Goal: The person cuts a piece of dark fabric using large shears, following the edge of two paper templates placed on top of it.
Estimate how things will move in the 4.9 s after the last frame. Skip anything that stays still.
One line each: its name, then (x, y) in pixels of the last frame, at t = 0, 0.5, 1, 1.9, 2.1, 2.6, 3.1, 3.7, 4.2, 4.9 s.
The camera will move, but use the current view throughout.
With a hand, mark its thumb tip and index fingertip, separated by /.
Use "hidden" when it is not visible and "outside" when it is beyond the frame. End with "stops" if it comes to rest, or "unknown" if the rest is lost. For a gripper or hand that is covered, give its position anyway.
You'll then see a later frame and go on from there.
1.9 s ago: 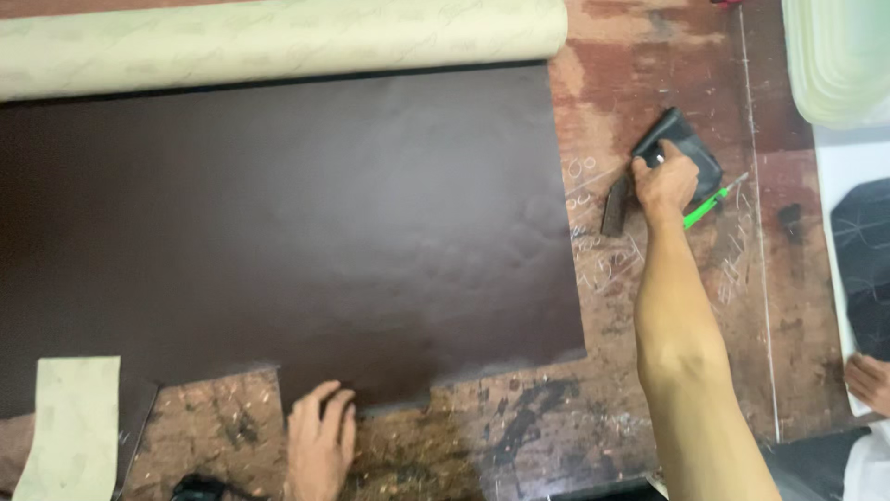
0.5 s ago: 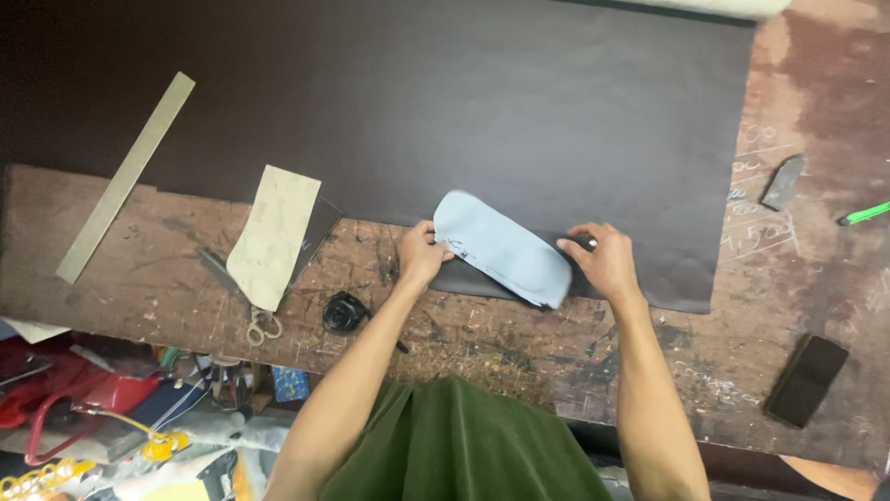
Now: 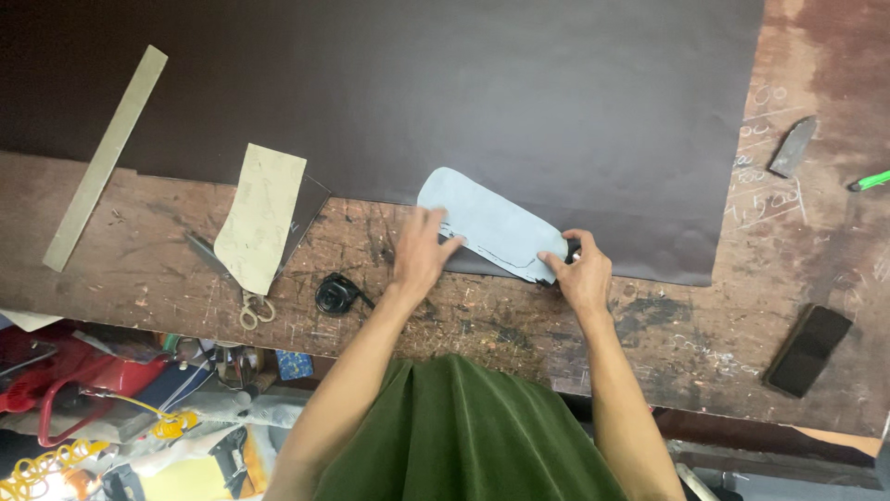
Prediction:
light blue rounded fabric piece with black reverse: (492, 224) (497, 230) (490, 229) (479, 241) (483, 235) (486, 241) (490, 243) (539, 241) (605, 241) (617, 248)
white chalk stick: (576, 256) (581, 262) (576, 288) (581, 299) (585, 281) (584, 272) (590, 274) (634, 275) (701, 278) (713, 293)
left hand: (456, 238)/(441, 214) (313, 192)/(329, 202) (477, 257)/(480, 253) (534, 308)/(531, 307) (496, 262)/(491, 280) (442, 259)/(437, 230) (444, 254)/(411, 215) (465, 253)/(441, 211) (527, 246)/(518, 204) (543, 254)/(531, 212)
right hand: (542, 254)/(570, 236) (546, 260)/(581, 242) (547, 281)/(560, 286) (551, 284)/(548, 286) (557, 275)/(564, 276) (559, 262)/(567, 263) (563, 269)/(569, 269) (616, 265)/(622, 265) (679, 266)/(689, 268) (693, 274)/(701, 279)

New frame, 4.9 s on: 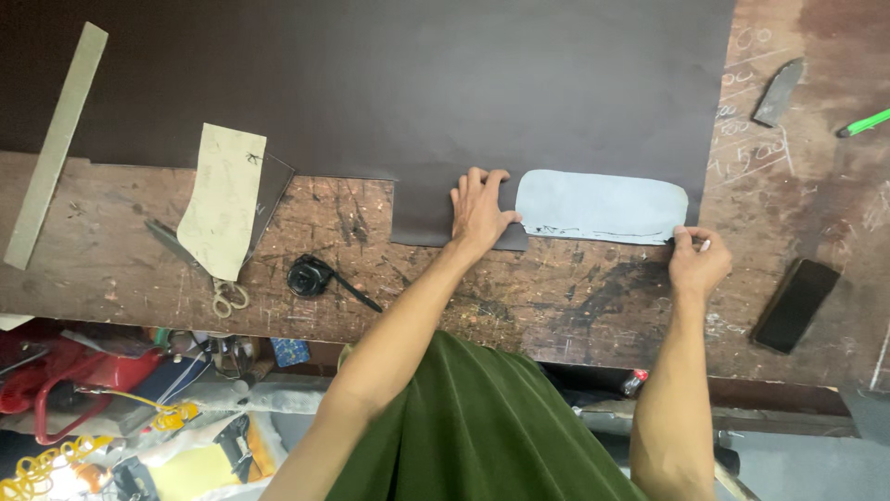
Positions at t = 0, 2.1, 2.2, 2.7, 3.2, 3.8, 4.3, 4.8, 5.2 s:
light blue rounded fabric piece with black reverse: (601, 207) (617, 217) (619, 223) (559, 315) (540, 319) stops
cream rectangular template with brown reverse: (224, 200) (224, 200) (223, 202) (229, 210) (357, 229) (481, 256) (386, 229) (379, 243) (400, 254)
cream rectangular template with brown reverse: (274, 195) (274, 195) (274, 195) (268, 206) (397, 257) (517, 274) (614, 237) (527, 237) (533, 241)
white chalk stick: (704, 246) (723, 272) (722, 285) (651, 358) (507, 275) (530, 285) (580, 264) (527, 271) (530, 275)
small black thread tangle: (254, 157) (254, 157) (254, 157) (254, 157) (254, 157) (254, 157) (254, 157) (254, 157) (415, 173)
left hand: (522, 219)/(507, 175) (259, 193)/(215, 181) (251, 230)/(182, 191) (239, 236)/(212, 226) (354, 218)/(350, 197) (451, 276)/(441, 245) (362, 247)/(366, 219) (348, 244)/(339, 220) (413, 177)/(415, 172)
right hand: (682, 229)/(690, 232) (688, 253)/(690, 259) (689, 270)/(692, 274) (626, 352)/(629, 352) (480, 263)/(457, 267) (500, 277)/(491, 274) (582, 280)/(594, 237) (522, 288)/(526, 245) (498, 279)/(515, 243)

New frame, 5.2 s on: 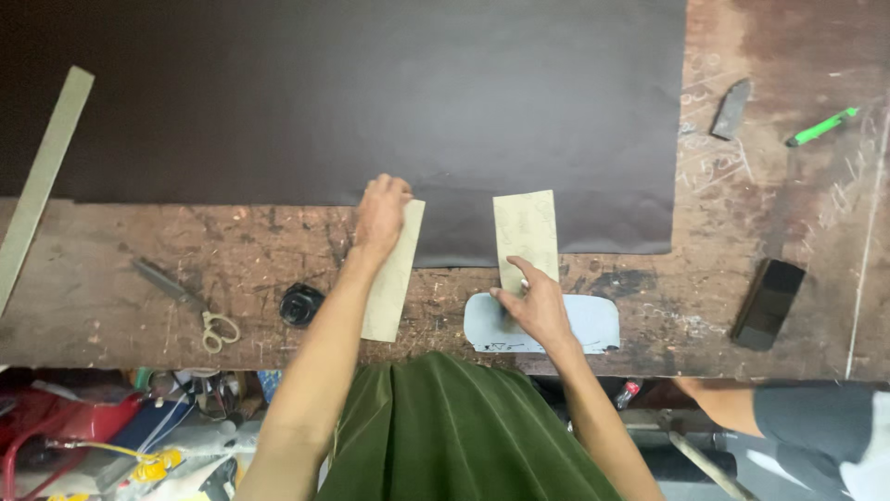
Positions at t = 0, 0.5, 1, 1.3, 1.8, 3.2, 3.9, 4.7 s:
cream rectangular template with brown reverse: (396, 271) (379, 264) (390, 236) (475, 148) (497, 180) (569, 159) (577, 166) (575, 169)
cream rectangular template with brown reverse: (527, 250) (526, 262) (569, 218) (617, 194) (622, 186) (652, 168) stops
white chalk stick: (526, 284) (567, 273) (614, 242) (667, 211) (677, 207) (657, 212) (665, 210) (698, 241)
small black thread tangle: (407, 192) (266, 141) stops
left hand: (405, 196)/(407, 191) (376, 258)/(333, 238) (381, 230)/(375, 209) (499, 187)/(479, 146) (528, 267)/(535, 214) (585, 219)/(599, 132) (587, 224)/(609, 140) (586, 226)/(612, 144)
right hand: (495, 290)/(509, 254) (535, 273)/(560, 269) (583, 231)/(597, 232) (629, 203)/(648, 202) (634, 195)/(655, 194) (650, 186)/(664, 168) (660, 180)/(677, 165) (663, 219)/(692, 202)

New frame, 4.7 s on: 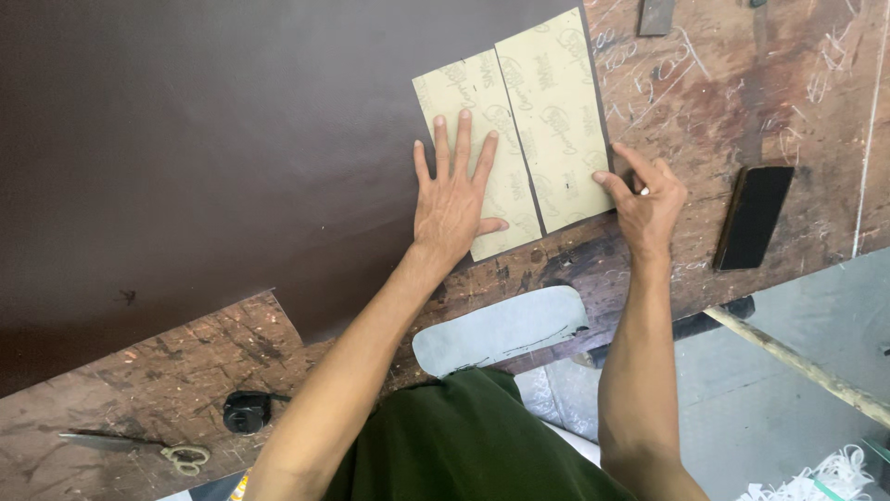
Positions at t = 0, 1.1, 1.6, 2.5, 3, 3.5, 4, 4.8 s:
white chalk stick: (644, 191) (661, 210) stops
right hand: (596, 178)/(621, 147) (616, 188)/(636, 188) (615, 191)/(634, 190) (618, 196)/(639, 192) stops

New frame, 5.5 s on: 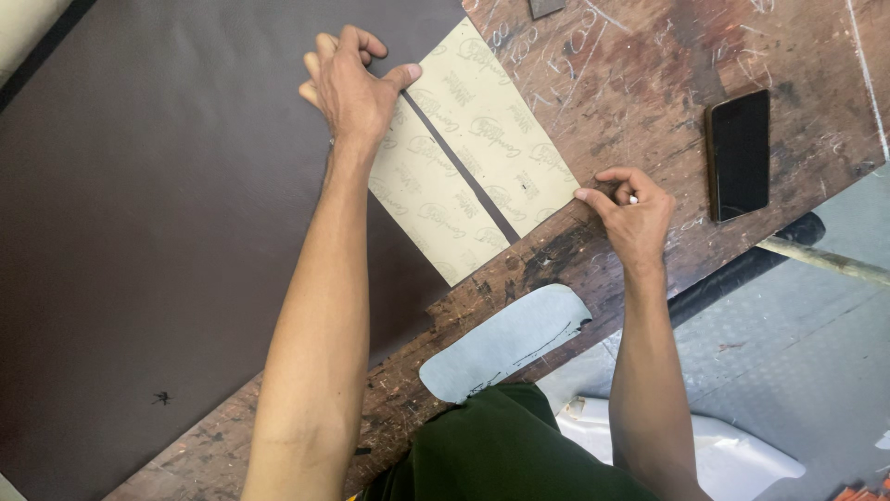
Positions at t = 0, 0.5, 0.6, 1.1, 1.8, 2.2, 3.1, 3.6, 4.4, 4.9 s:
cream rectangular template with brown reverse: (430, 192) (430, 192) (430, 192) (404, 175) (402, 179) (403, 185) (532, 72) stops
cream rectangular template with brown reverse: (492, 128) (488, 131) (488, 135) (476, 122) (469, 122) (473, 123) outside stops
white chalk stick: (633, 199) (630, 198) (633, 199) (618, 186) (613, 180) (618, 179) (557, 178) (343, 337) outside (291, 456)
left hand: (418, 71)/(385, 56) (413, 73)/(378, 60) (403, 73)/(364, 52) (428, 245)/(372, 164) (431, 247)/(371, 171) (435, 250)/(370, 174) (373, 400)/(355, 385) outside outside outside
right hand: (581, 192)/(599, 179) (580, 192)/(598, 180) (581, 191)/(598, 179) (562, 182)/(583, 165) (556, 183)/(578, 164) (562, 184)/(582, 166) (517, 192)/(523, 187) (331, 369)/(312, 357) outside (270, 479)/(258, 465)

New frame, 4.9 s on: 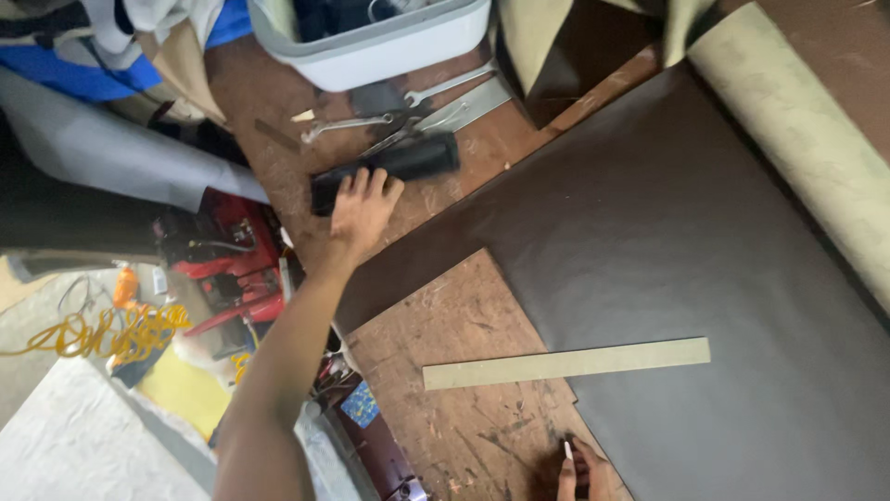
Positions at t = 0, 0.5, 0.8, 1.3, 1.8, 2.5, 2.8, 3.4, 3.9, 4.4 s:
white chalk stick: (567, 451) (558, 472) (563, 469) (564, 473) (591, 453) (665, 446) stops
black folded leather piece: (385, 171) (399, 194) (399, 194) (399, 194) hidden hidden hidden hidden hidden hidden
silver combination wrench: (394, 136) (394, 136) (388, 158) (394, 152) (601, 442) outside outside outside outside outside
left hand: (383, 197)/(387, 178) (374, 154)/(372, 143) (369, 172)/(373, 154) (394, 160)/(391, 149) (661, 327)/(662, 309) outside outside outside outside outside
right hand: (572, 458)/(581, 439) (559, 475)/(569, 456) (562, 476)/(574, 455) (565, 485)/(581, 462) outside/(639, 478) outside outside outside outside outside

